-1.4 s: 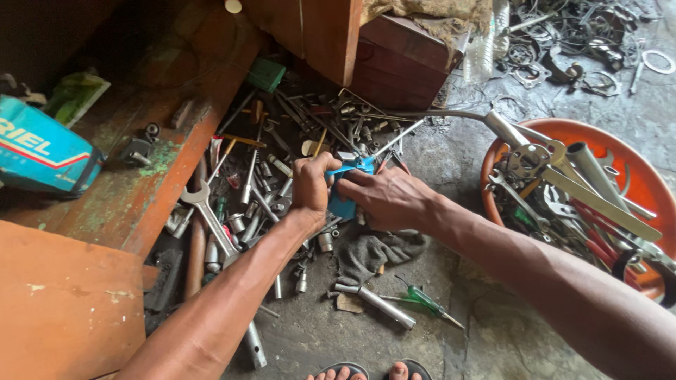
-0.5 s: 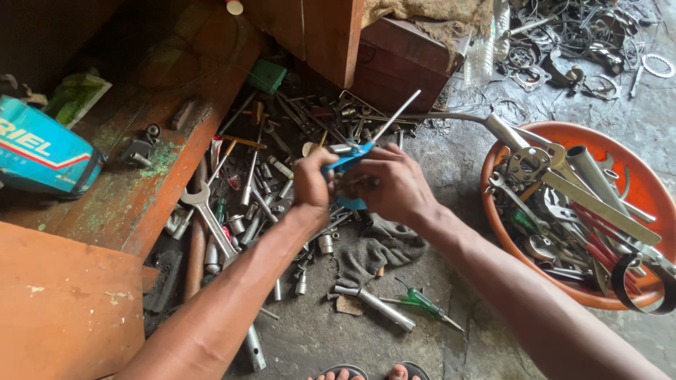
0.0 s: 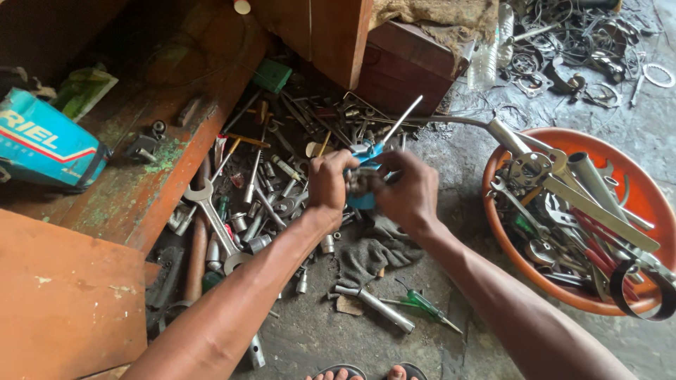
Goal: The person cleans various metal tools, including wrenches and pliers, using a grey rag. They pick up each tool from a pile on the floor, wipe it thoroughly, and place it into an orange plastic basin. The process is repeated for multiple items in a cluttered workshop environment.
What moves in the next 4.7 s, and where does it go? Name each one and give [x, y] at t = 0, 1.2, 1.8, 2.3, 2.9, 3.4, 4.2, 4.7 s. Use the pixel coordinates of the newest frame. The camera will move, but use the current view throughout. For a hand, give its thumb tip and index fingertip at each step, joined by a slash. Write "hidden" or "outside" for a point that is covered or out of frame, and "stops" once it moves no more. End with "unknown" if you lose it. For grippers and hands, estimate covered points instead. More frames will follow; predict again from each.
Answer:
blue oil can with long spout: [362, 179] [358, 175] [350, 191] [348, 219] [350, 231] [357, 220] [427, 162] [462, 176]
small dirty brownish rag: [363, 182] [369, 190] [442, 166] [382, 195] [382, 222] [390, 218] [438, 228] [441, 222]
left hand: [351, 157]/[356, 167] [344, 151]/[348, 168] [319, 145]/[322, 166] [364, 172]/[342, 194] [364, 162]/[348, 188] [354, 170]/[341, 195] [415, 146]/[413, 155] [456, 209]/[451, 206]
right hand: [375, 177]/[376, 161] [362, 198]/[355, 173] [433, 161]/[424, 150] [362, 201]/[353, 200] [369, 207]/[354, 207] [366, 199]/[362, 209] [421, 211]/[424, 204] [416, 245]/[416, 235]

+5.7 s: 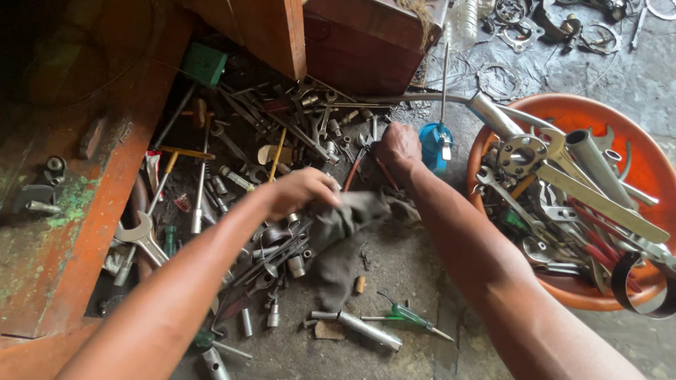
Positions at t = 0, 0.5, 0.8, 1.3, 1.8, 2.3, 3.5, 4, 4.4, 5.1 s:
large grey rag: [343, 234] [274, 203] [300, 196] [313, 151] [308, 154] [310, 160] [315, 180] [306, 172] [285, 163] [242, 159]
small steel spanner: [374, 129] [374, 129] [386, 137] [333, 162] [331, 175] [315, 160] [315, 158] [317, 174] [410, 143] [484, 135]
left hand: [339, 204]/[341, 206] [288, 195]/[309, 196] [279, 156]/[314, 174] [304, 123]/[313, 125] [297, 130]/[310, 128] [298, 138]/[305, 131] [290, 143]/[302, 138] [302, 158]/[313, 154] [274, 131]/[287, 129] [217, 135]/[234, 120]
right hand: [385, 145]/[392, 143] [388, 155]/[395, 152] [384, 144]/[392, 133] [340, 169]/[346, 145] [341, 165]/[338, 163] [345, 145]/[345, 157] [326, 160]/[321, 144] [341, 144]/[339, 141] [445, 128]/[441, 124] [480, 133]/[477, 126]

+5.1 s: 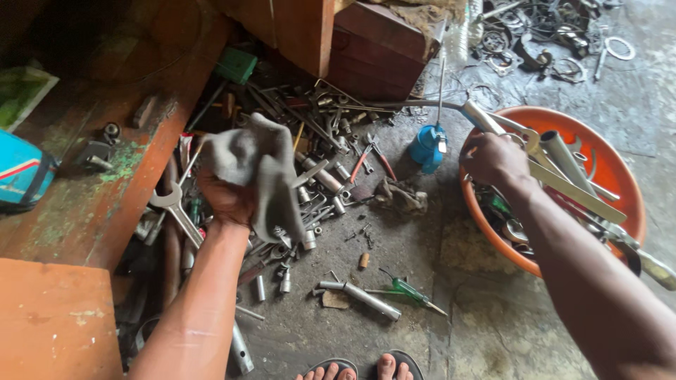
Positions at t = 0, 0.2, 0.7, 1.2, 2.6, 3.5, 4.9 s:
large grey rag: [259, 167] [261, 173] [262, 197] [276, 184] [313, 181] [306, 172] [309, 190]
slim steel spanner: [361, 158] [361, 158] [361, 158] [365, 158] [336, 173] [351, 164] [371, 164]
left hand: [226, 149]/[242, 136] [230, 158]/[241, 141] [236, 168]/[252, 165] [272, 168]/[285, 176] [305, 168]/[304, 170] [294, 160]/[296, 162] [303, 174]/[315, 171]
right hand: [466, 159]/[463, 153] [411, 171]/[400, 169] [364, 182]/[371, 182] [368, 189]/[372, 190] [353, 187]/[354, 187] [357, 173]/[361, 182] [370, 155]/[364, 155]

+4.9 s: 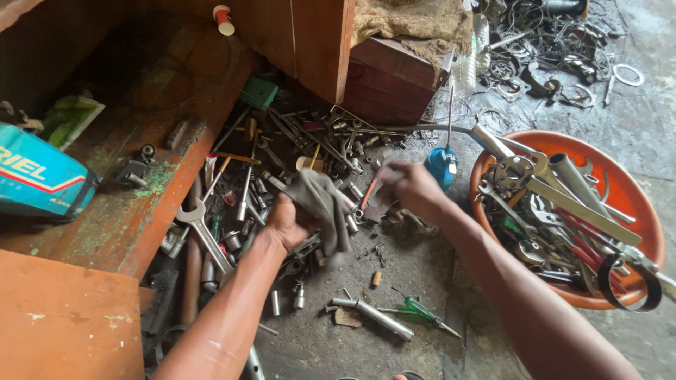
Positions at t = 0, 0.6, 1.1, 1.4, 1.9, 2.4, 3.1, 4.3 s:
large grey rag: [321, 207] [337, 200] [335, 201] [329, 195] [337, 190] [303, 156] [273, 198] [310, 208]
slim steel spanner: [382, 182] [364, 202] [355, 200] [355, 198] [399, 189] [503, 172] hidden hidden
short socket wrench: hidden hidden hidden hidden hidden hidden [363, 201] [330, 193]
left hand: [316, 192]/[328, 189] [329, 197]/[327, 197] [322, 198]/[333, 192] [328, 196]/[322, 178] [322, 172]/[324, 170] [311, 140]/[323, 153] [240, 166]/[269, 170] [301, 181]/[312, 185]
right hand: [382, 174]/[376, 174] [360, 213]/[354, 205] [365, 217]/[352, 204] [367, 209]/[353, 200] [413, 192]/[409, 193] [515, 188]/[514, 185] [368, 205]/[361, 198] [352, 188]/[352, 187]

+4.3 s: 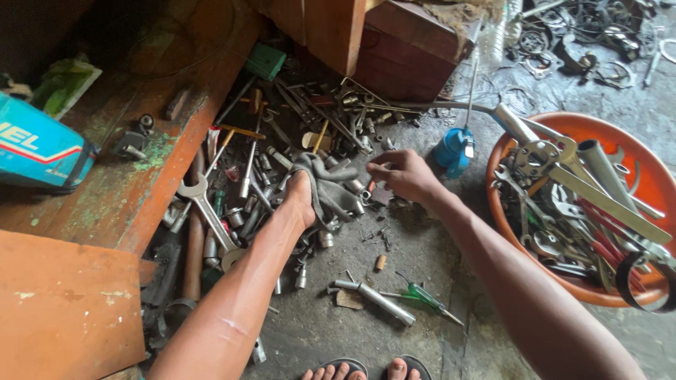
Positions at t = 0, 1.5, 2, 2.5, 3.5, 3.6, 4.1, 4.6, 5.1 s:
large grey rag: [322, 188] [338, 177] [341, 188] [349, 181] [339, 173] [337, 168] [344, 159] [305, 154] [280, 164]
short socket wrench: [343, 173] [357, 159] [345, 170] [335, 168] [362, 181] [363, 182] [383, 167] [566, 182] hidden
left hand: [313, 159]/[325, 163] [350, 161]/[354, 158] [348, 161]/[352, 166] [337, 168]/[342, 166] [339, 172]/[348, 159] [336, 176]/[344, 161] [337, 159]/[348, 149] [273, 139]/[306, 139] [249, 142]/[279, 135]
right hand: [366, 169]/[366, 167] [367, 161]/[359, 179] [355, 188]/[354, 175] [370, 166]/[377, 167] [372, 180]/[370, 173] [371, 172]/[373, 178] [391, 151]/[393, 177] [565, 187]/[576, 185] [376, 199]/[361, 190]

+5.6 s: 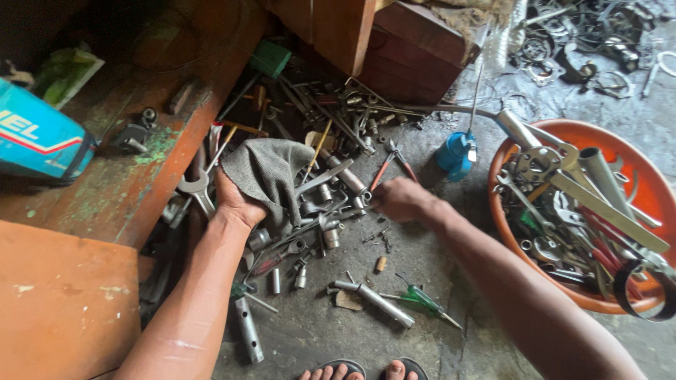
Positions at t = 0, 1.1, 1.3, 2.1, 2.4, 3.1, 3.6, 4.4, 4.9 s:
large grey rag: [268, 177] [350, 171] [348, 174] [326, 176] [348, 177] [360, 187] [358, 206] [342, 188] [342, 211]
steel T-handle wrench: [346, 214] [380, 174] [371, 180] [351, 159] [351, 159] [343, 152] [372, 163] [369, 179] [365, 200]
left hand: [234, 142]/[265, 140] [327, 162]/[329, 159] [343, 166]/[343, 162] [311, 140]/[331, 146] [338, 151]/[354, 158] [349, 175]/[358, 183] [354, 203]/[354, 199] [344, 183]/[353, 179] [346, 181]/[357, 188]
right hand: [382, 201]/[384, 210] [397, 177]/[392, 187] [394, 183]/[394, 190] [390, 169]/[384, 187] [372, 187]/[362, 198] [350, 189]/[348, 206] [384, 160]/[371, 170] [367, 178]/[369, 177] [365, 208]/[366, 201]

